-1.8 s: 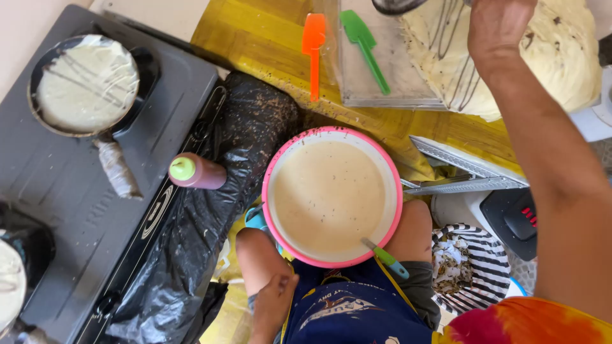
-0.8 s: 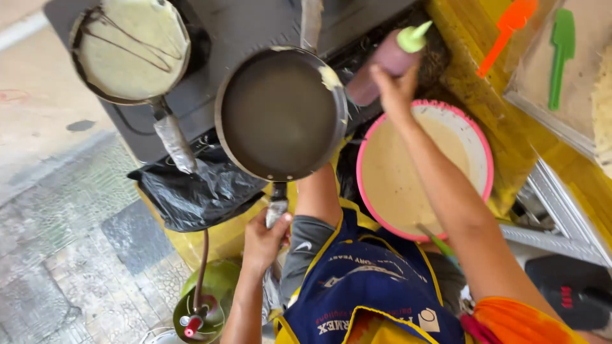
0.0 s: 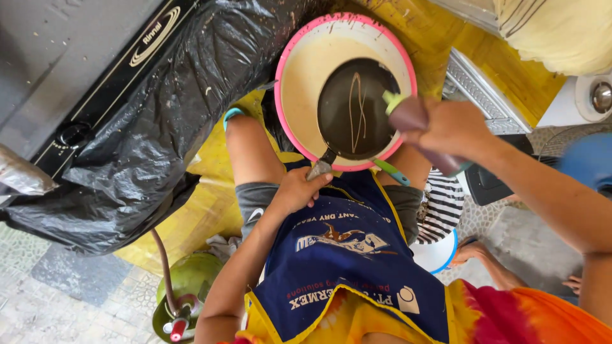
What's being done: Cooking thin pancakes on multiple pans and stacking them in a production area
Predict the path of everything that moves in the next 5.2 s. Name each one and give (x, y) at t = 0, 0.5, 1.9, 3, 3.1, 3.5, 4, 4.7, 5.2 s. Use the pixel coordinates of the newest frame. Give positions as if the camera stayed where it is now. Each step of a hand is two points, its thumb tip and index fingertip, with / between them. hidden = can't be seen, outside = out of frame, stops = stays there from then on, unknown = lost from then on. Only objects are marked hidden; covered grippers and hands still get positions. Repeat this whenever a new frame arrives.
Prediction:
black frying pan with wrapped handle: (359, 108) (186, 50) (479, 159) (496, 138) (461, 110) (295, 83) (312, 98) (335, 76) (318, 54)
squeeze bottle with green cap: (421, 127) (330, 31) (225, 0) stops
green spatula: outside outside (490, 196) (510, 184) (470, 168) outside hidden hidden hidden
ladle with green handle: (388, 170) (388, 170) (388, 170) (388, 170) (388, 170) (388, 170) (384, 151) (402, 109) (410, 50)
left hand: (331, 176)/(321, 187) (241, 181)/(233, 189) (439, 198)/(413, 202) (418, 181)/(404, 195) (387, 180)/(373, 190) (294, 185)/(285, 195) (290, 174)/(275, 188) (302, 127)/(289, 144) (288, 118)/(294, 137)
right hand: (395, 141)/(425, 118) (312, 49)/outside (481, 222)/(486, 214) (486, 207)/(492, 204) (465, 178)/(462, 182) outside (398, 149)/(402, 163) (463, 153)/(456, 122) (462, 111)/(461, 82)

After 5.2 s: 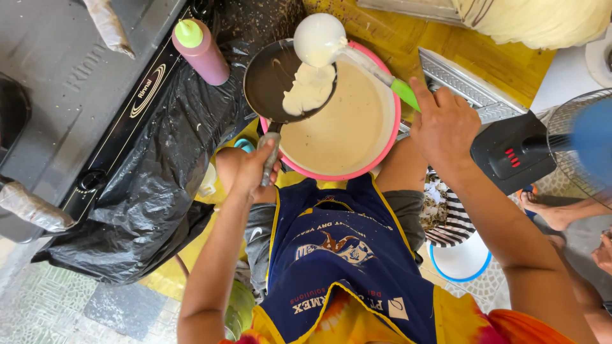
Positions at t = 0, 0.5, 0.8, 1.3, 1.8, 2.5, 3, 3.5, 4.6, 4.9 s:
black frying pan with wrapped handle: (289, 81) (310, 55) (343, 112) (357, 110) (331, 102) (339, 115) (315, 106) (70, 156) outside outside
black frying pan with wrapped handle: (33, 206) (33, 206) (33, 206) (33, 206) (33, 206) (33, 206) (33, 206) outside outside outside
ladle with green handle: (361, 62) (361, 101) (375, 97) (402, 98) (413, 99) (369, 169) hidden hidden (376, 175) (376, 175)
thin pancake with chocolate lines: outside outside outside outside outside outside outside (21, 75) hidden hidden
left hand: (271, 141)/(281, 157) (308, 140)/(313, 151) (316, 145)/(313, 162) (326, 177)/(320, 182) (304, 169)/(290, 172) (288, 177)/(279, 172) (299, 189)/(297, 187) (122, 205)/(137, 213) (172, 218)/(210, 217) (205, 194)/(228, 207)
right hand: (426, 107)/(414, 81) (434, 147)/(419, 123) (429, 140)/(423, 119) (448, 152)/(447, 127) (455, 148)/(452, 124) (376, 181)/(377, 171) (166, 209)/(158, 197) outside (515, 6)/outside outside

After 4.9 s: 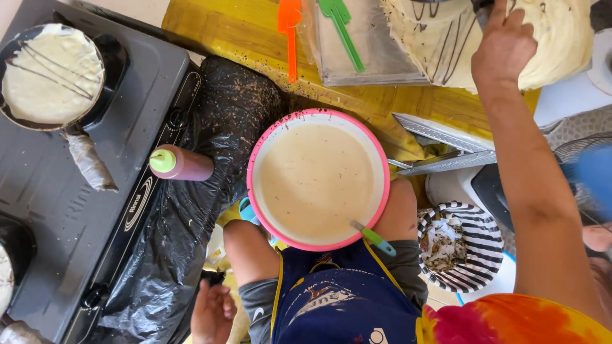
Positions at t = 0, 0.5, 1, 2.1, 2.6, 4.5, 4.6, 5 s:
black frying pan with wrapped handle: (449, 3) outside (172, 113) (236, 230) (276, 231) hidden hidden hidden
squeeze bottle with green cap: (182, 164) (182, 164) hidden (296, 230) (337, 228) (196, 141) stops
left hand: (202, 283)/(226, 292) (301, 203)/(293, 183) (266, 210)/(266, 194) (259, 295)/(260, 307) (287, 287)/(284, 304) outside outside outside
right hand: (492, 52)/outside (367, 68)/(375, 79) (276, 193)/(277, 204) (278, 251)/(283, 193) (328, 243)/(332, 202) outside outside outside

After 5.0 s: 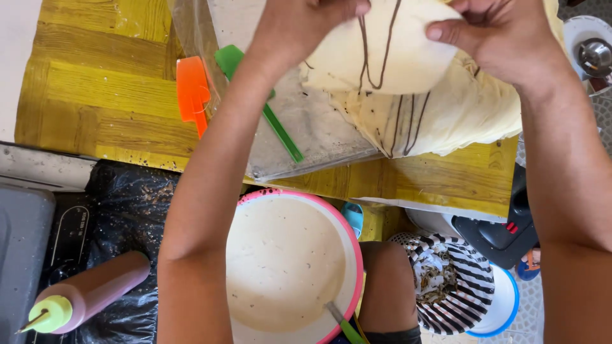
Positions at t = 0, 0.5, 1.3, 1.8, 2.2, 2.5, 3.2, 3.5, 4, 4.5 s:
black frying pan with wrapped handle: hidden hidden outside outside (227, 337) outside (203, 321) (252, 343) outside outside
ladle with green handle: (342, 323) (342, 323) (334, 330) (341, 312) (346, 330) outside outside outside outside outside
right hand: (427, 27)/(447, 30) (430, 34)/(436, 11) (340, 342)/(350, 320) (382, 329)/(382, 328) outside/(405, 333) outside outside outside outside outside

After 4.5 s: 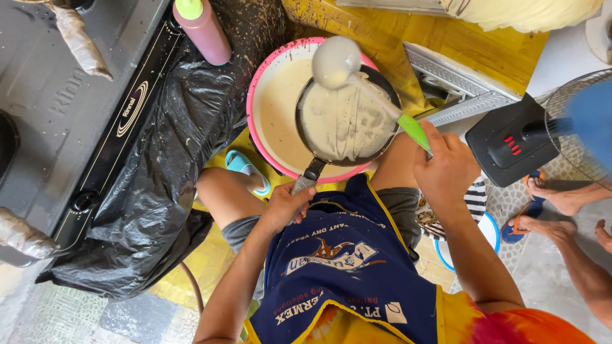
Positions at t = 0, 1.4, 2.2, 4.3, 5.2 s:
black frying pan with wrapped handle: (347, 115) (314, 106) (43, 29) (100, 50) (100, 50)
black frying pan with wrapped handle: (79, 38) (79, 38) outside (111, 134) (313, 125)
squeeze bottle with green cap: (203, 31) (203, 31) (203, 31) (203, 31) (348, 118)
ladle with green handle: (373, 97) (367, 160) (381, 165) stops
left hand: (315, 187)/(310, 196) (279, 177)/(266, 170) (98, 72)/(112, 94) (214, 211)/(209, 204) (310, 197)/(304, 206)
right hand: (427, 144)/(425, 123) (365, 169)/(366, 156) outside (243, 118)/(253, 103) (348, 144)/(349, 103)

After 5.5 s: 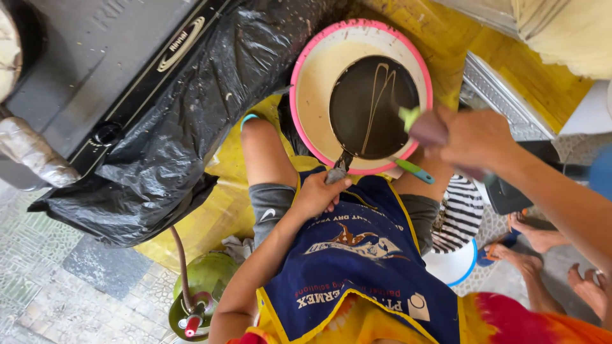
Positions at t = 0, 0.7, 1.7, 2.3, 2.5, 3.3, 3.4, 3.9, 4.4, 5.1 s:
black frying pan with wrapped handle: (374, 107) (119, 128) (353, 80) (335, 51) (338, 60) (390, 106) (397, 105) (405, 92) (404, 101) (375, 95)
squeeze bottle with green cap: (438, 137) (241, 13) stops
ladle with green handle: (410, 168) hidden (445, 120) (417, 62) (416, 50) (412, 99) (412, 99) (444, 83) (421, 143) (388, 163)
left hand: (349, 179)/(337, 191) (231, 219)/(231, 226) (310, 134)/(287, 139) (311, 112)/(310, 133) (310, 129)/(317, 150) (359, 141)/(347, 157) (360, 150)/(347, 163) (355, 161)/(348, 173) (315, 147)/(310, 154) (323, 151)/(307, 153)
right hand: (422, 152)/(433, 109) (229, 39)/outside (498, 149)/(496, 136) (471, 115)/(470, 93) (471, 105)/(468, 81) (451, 149)/(456, 128) (448, 151)/(453, 130) (470, 146)/(486, 128) (440, 159)/(440, 152) (398, 173)/(397, 161)

